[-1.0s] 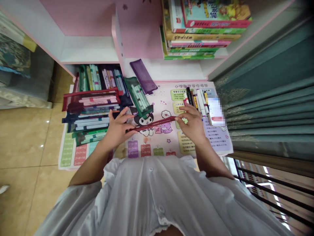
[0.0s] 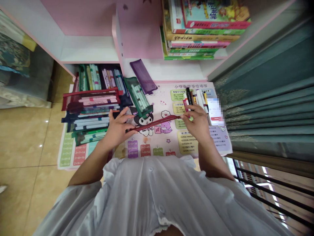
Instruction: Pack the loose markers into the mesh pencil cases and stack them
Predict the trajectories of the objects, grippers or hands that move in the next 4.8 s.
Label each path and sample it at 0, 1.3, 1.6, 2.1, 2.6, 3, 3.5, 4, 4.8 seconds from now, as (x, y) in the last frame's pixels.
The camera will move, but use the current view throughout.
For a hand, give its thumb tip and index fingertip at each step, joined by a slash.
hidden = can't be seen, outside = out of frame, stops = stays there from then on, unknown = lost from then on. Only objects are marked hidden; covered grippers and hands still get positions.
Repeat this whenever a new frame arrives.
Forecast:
pink marker: (186, 104) (186, 104) (186, 104) (186, 104) (186, 104) (187, 105) (163, 120) (154, 122) (152, 123)
white marker with red band: (189, 106) (189, 106) (189, 106) (189, 106) (189, 106) (189, 106) (189, 106) (189, 106) (183, 101)
left hand: (137, 130)/(134, 132) (153, 135)/(150, 136) (153, 124)/(150, 128) (152, 122)/(150, 127) (150, 122)/(148, 127) stops
right hand: (182, 116)/(183, 119) (160, 120)/(160, 124) (162, 121)/(162, 126) (162, 121)/(162, 124) (185, 107)/(188, 105) (184, 108)/(186, 109) (160, 121)/(162, 124) (149, 123)/(152, 122) (184, 105)/(186, 105)

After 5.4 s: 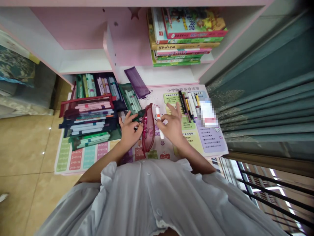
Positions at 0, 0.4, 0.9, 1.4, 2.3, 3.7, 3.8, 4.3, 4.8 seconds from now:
white marker with red band: (159, 122) (147, 129) (147, 128) (146, 129) (146, 129) hidden hidden hidden hidden
thick black marker: (183, 102) (183, 102) (183, 102) (181, 101) (171, 104) (144, 127) stops
thick white marker: (192, 105) (192, 105) (192, 105) hidden hidden hidden hidden (191, 102) (162, 122)
right hand: (159, 120)/(160, 124) (146, 128)/(148, 130) (145, 128)/(148, 127) (181, 107)/(184, 106) (172, 112)/(174, 114) (170, 110)/(173, 112) (182, 107)/(186, 106) (193, 108)/(197, 105) (163, 123)/(165, 127)

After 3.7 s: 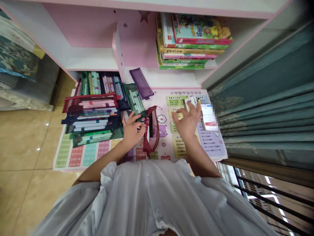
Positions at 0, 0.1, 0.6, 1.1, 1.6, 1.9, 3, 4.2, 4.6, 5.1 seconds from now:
thick white marker: hidden hidden (193, 105) (165, 123) (150, 128) (149, 128) (147, 128) stops
thin brown pencil: (185, 106) (185, 106) (185, 106) (185, 106) (185, 106) (185, 106) (176, 116) (149, 128) stops
right hand: (173, 112)/(176, 114) (185, 109)/(188, 109) (195, 111)/(198, 109) (165, 124)/(168, 128) (148, 130)/(151, 130) (149, 128)/(153, 129) (176, 117)/(177, 120) (175, 110)/(176, 112) (189, 112)/(194, 110) (190, 112)/(195, 110)

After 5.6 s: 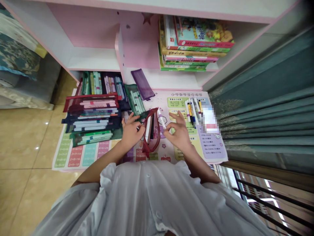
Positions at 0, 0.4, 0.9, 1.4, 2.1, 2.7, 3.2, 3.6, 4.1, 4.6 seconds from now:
slim white pen: (162, 121) (153, 124) (152, 125) (154, 128) (154, 128) hidden hidden hidden hidden hidden
yellow and black pen: (190, 111) (190, 111) (190, 111) (190, 111) (186, 111) (154, 126) (150, 127) stops
white marker: hidden hidden hidden hidden (181, 110) (181, 110) (181, 110) (182, 109) (175, 114) (154, 127)
right hand: (165, 130)/(167, 134) (154, 135)/(155, 138) (149, 134)/(151, 135) (187, 115)/(190, 114) (184, 116)/(187, 117) (155, 132)/(156, 135) (155, 124)/(158, 126) (181, 115)/(185, 116) (174, 120)/(175, 124) (155, 136)/(157, 139)

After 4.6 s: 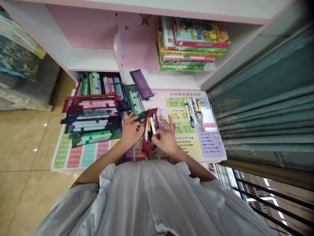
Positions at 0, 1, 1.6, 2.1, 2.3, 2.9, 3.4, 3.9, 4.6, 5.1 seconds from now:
white marker with green band: (187, 109) (187, 109) (186, 107) (178, 110) (163, 119) (148, 129) (148, 130) hidden hidden hidden
left hand: (141, 126)/(141, 130) (141, 126)/(141, 131) (141, 126)/(141, 131) (141, 126)/(141, 131) (141, 126)/(141, 130) (141, 126)/(142, 128) (139, 125)/(142, 127) (145, 136)/(139, 128) (140, 133)/(138, 132) (166, 122)/(165, 125)
right hand: (155, 135)/(156, 138) (153, 127)/(156, 127) (186, 115)/(188, 114) (178, 118)/(178, 122) (167, 129)/(168, 134) (149, 136)/(152, 139) (158, 116)/(154, 112) (161, 121)/(164, 123) (166, 127)/(165, 125) (166, 127)/(165, 126)

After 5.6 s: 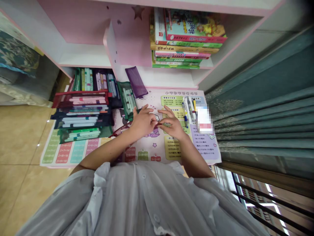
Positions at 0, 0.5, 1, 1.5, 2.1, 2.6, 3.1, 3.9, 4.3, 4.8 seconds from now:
left hand: (155, 122)/(155, 124) (153, 122)/(154, 127) (151, 122)/(152, 126) (150, 123)/(150, 127) (148, 123)/(148, 127) (147, 124)/(147, 128) (143, 124)/(144, 127) (139, 124)/(140, 128) (137, 124)/(138, 128) (134, 124)/(135, 128)

